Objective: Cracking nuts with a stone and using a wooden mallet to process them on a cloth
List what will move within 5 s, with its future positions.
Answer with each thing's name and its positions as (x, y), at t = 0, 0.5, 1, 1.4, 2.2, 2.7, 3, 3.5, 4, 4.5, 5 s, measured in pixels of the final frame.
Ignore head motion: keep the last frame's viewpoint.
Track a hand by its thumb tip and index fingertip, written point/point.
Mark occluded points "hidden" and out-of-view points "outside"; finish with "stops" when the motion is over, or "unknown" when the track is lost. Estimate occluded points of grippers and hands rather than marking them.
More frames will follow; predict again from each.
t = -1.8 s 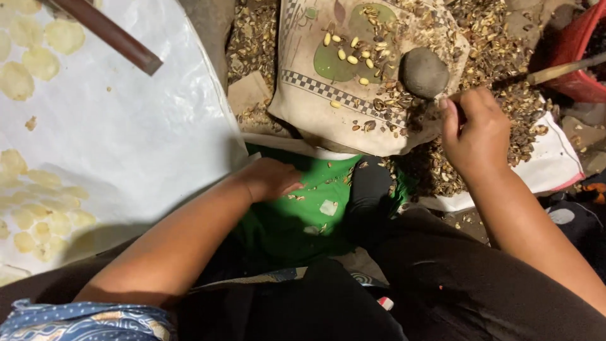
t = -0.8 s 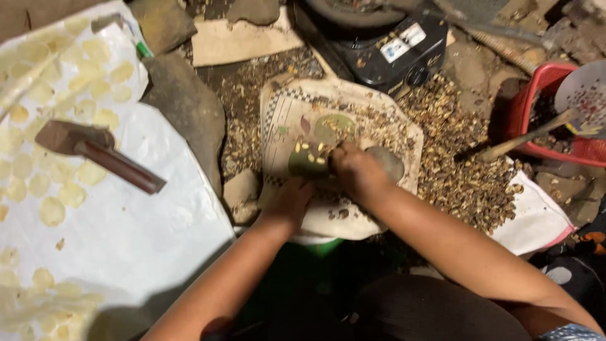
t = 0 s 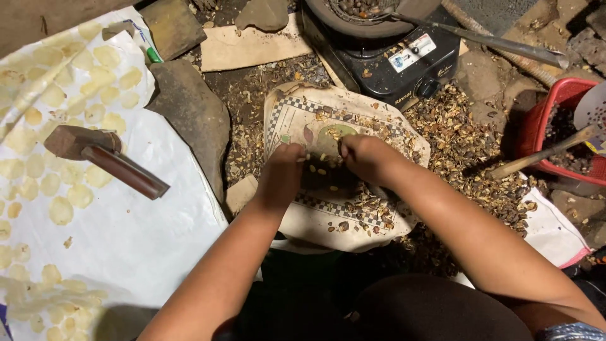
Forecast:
wooden-handled mallet: (102, 158) (102, 158) (102, 158) (102, 158) (102, 158) (102, 158) (102, 158) (102, 158) (101, 138) (141, 116) (142, 115)
handful of pale shelled nut kernels: (319, 165) (319, 165) hidden hidden (282, 183) (289, 190) (288, 190) (72, 107) hidden hidden hidden
left hand: (303, 159)/(306, 157) (290, 159)/(296, 168) (309, 162)/(310, 159) (300, 162)/(306, 168) (273, 155)/(275, 165) (287, 152)/(287, 167) (282, 172)/(283, 175) (69, 67)/(100, 73) (81, 168)/(79, 162) (132, 138)/(120, 124) (68, 170)/(53, 166)
right hand: (346, 162)/(349, 161) (347, 158)/(346, 155) (328, 155)/(323, 150) (344, 170)/(341, 165) (340, 158)/(338, 156) (324, 182)/(321, 171) (315, 163)/(321, 163) (229, 120)/(210, 97) (106, 155)/(125, 141) (134, 128)/(158, 115) (139, 132)/(165, 119)

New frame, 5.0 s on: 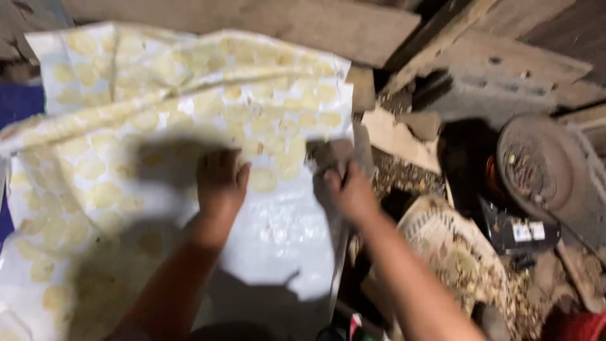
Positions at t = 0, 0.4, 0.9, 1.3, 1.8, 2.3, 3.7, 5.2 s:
wooden-handled mallet: (337, 166) (338, 176) (329, 181) (339, 184) (329, 169) (364, 175) (323, 206) (301, 208)
left hand: (248, 170)/(242, 160) (280, 173)/(284, 164) (270, 176)/(264, 148) (231, 170)/(229, 161) (235, 160)/(230, 156) (300, 197)/(299, 190) (250, 178)/(249, 180) (236, 187)/(232, 176)
right hand: (331, 179)/(346, 177) (328, 186)/(344, 185) (323, 191)/(341, 186) (331, 192)/(352, 188) (327, 182)/(344, 176) (346, 194)/(362, 195) (315, 214)/(336, 204) (295, 222)/(318, 211)

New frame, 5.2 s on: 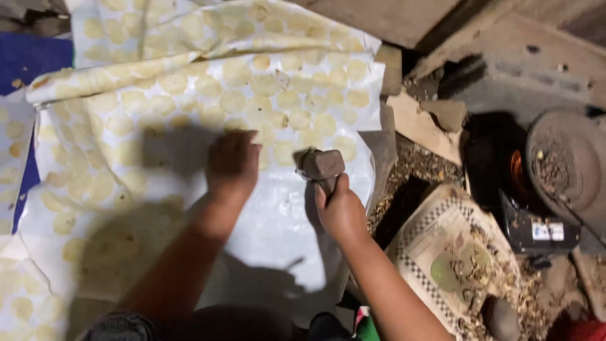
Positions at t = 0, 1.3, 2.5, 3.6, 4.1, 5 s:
wooden-handled mallet: (326, 174) (377, 137) (356, 158) (341, 159) (334, 165) (289, 167)
left hand: (263, 146)/(260, 134) (290, 149)/(279, 117) (282, 147)/(284, 130) (278, 150)/(279, 145) (226, 136)/(221, 132) (216, 135)/(215, 130)
right hand: (319, 187)/(341, 179) (352, 159)/(375, 157) (339, 176)/(350, 187) (330, 175)/(340, 183) (321, 180)/(343, 178) (288, 186)/(308, 175)

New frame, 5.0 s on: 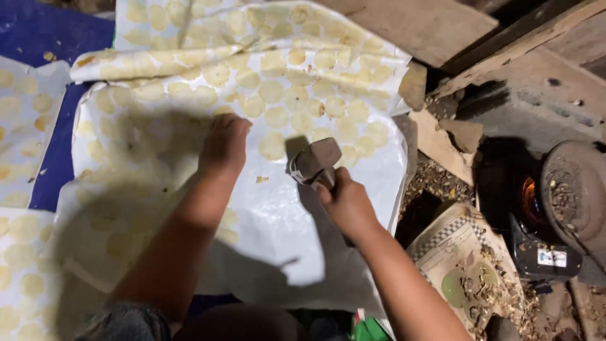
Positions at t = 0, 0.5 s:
wooden-handled mallet: (321, 169) (345, 160)
left hand: (251, 130)/(250, 124) (294, 169)/(295, 160)
right hand: (319, 188)/(337, 179) (336, 183)/(351, 182)

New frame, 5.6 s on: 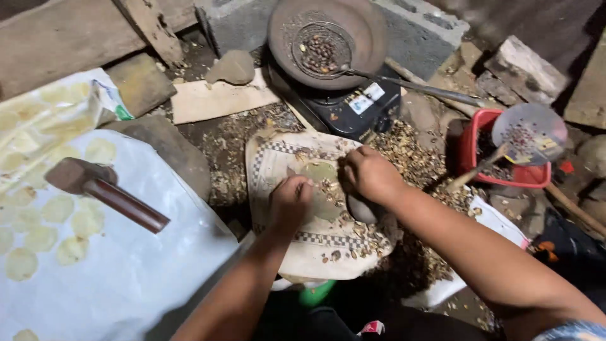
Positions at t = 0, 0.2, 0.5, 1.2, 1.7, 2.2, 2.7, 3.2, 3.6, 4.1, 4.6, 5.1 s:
round grey stone: (361, 207) (358, 206) (342, 196) (314, 194) (341, 153) (317, 158) (329, 154) (311, 186) (319, 190) (316, 184) (332, 185) (322, 193)
left hand: (312, 187)/(310, 190) (317, 197)/(318, 190) (310, 195)/(308, 191) (300, 198)/(297, 190) (311, 197)/(302, 180) (312, 193)/(306, 185) (315, 193)/(310, 186) (297, 192)/(295, 183) (298, 191)/(293, 186) (296, 191)/(295, 184) (301, 200)/(307, 195) (300, 193)/(304, 182)
right hand: (344, 170)/(349, 162) (352, 222)/(359, 184) (347, 209)/(344, 183) (319, 206)/(314, 182) (335, 159)/(338, 137) (317, 164)/(318, 143) (323, 158)/(330, 143) (317, 196)/(311, 172) (316, 192)/(320, 173) (313, 194)/(312, 171) (330, 191)/(332, 174) (322, 202)/(325, 182)

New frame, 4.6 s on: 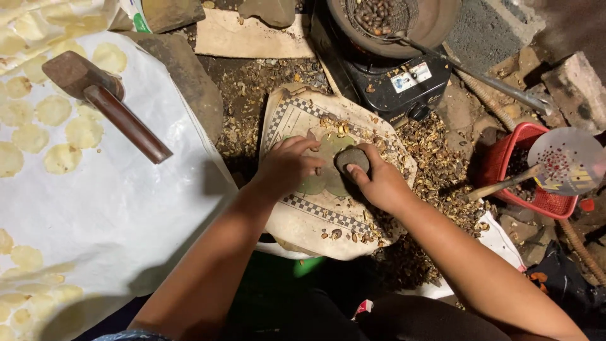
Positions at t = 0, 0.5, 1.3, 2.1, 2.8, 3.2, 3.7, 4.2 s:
round grey stone: (351, 162) (339, 168) (325, 157) (321, 159) (315, 155) (328, 142) (314, 162) (321, 157)
left hand: (313, 170)/(321, 166) (313, 162)/(321, 152) (309, 168)/(303, 159) (307, 168)/(301, 158) (306, 168)/(301, 152) (307, 164)/(303, 158) (301, 165)/(300, 153) (306, 160)/(302, 154)
right hand: (349, 168)/(355, 150) (337, 177)/(345, 157) (328, 168)/(329, 142) (324, 170)/(324, 142) (320, 168)/(319, 141) (329, 157)/(332, 135) (321, 174)/(319, 149) (326, 170)/(326, 147)

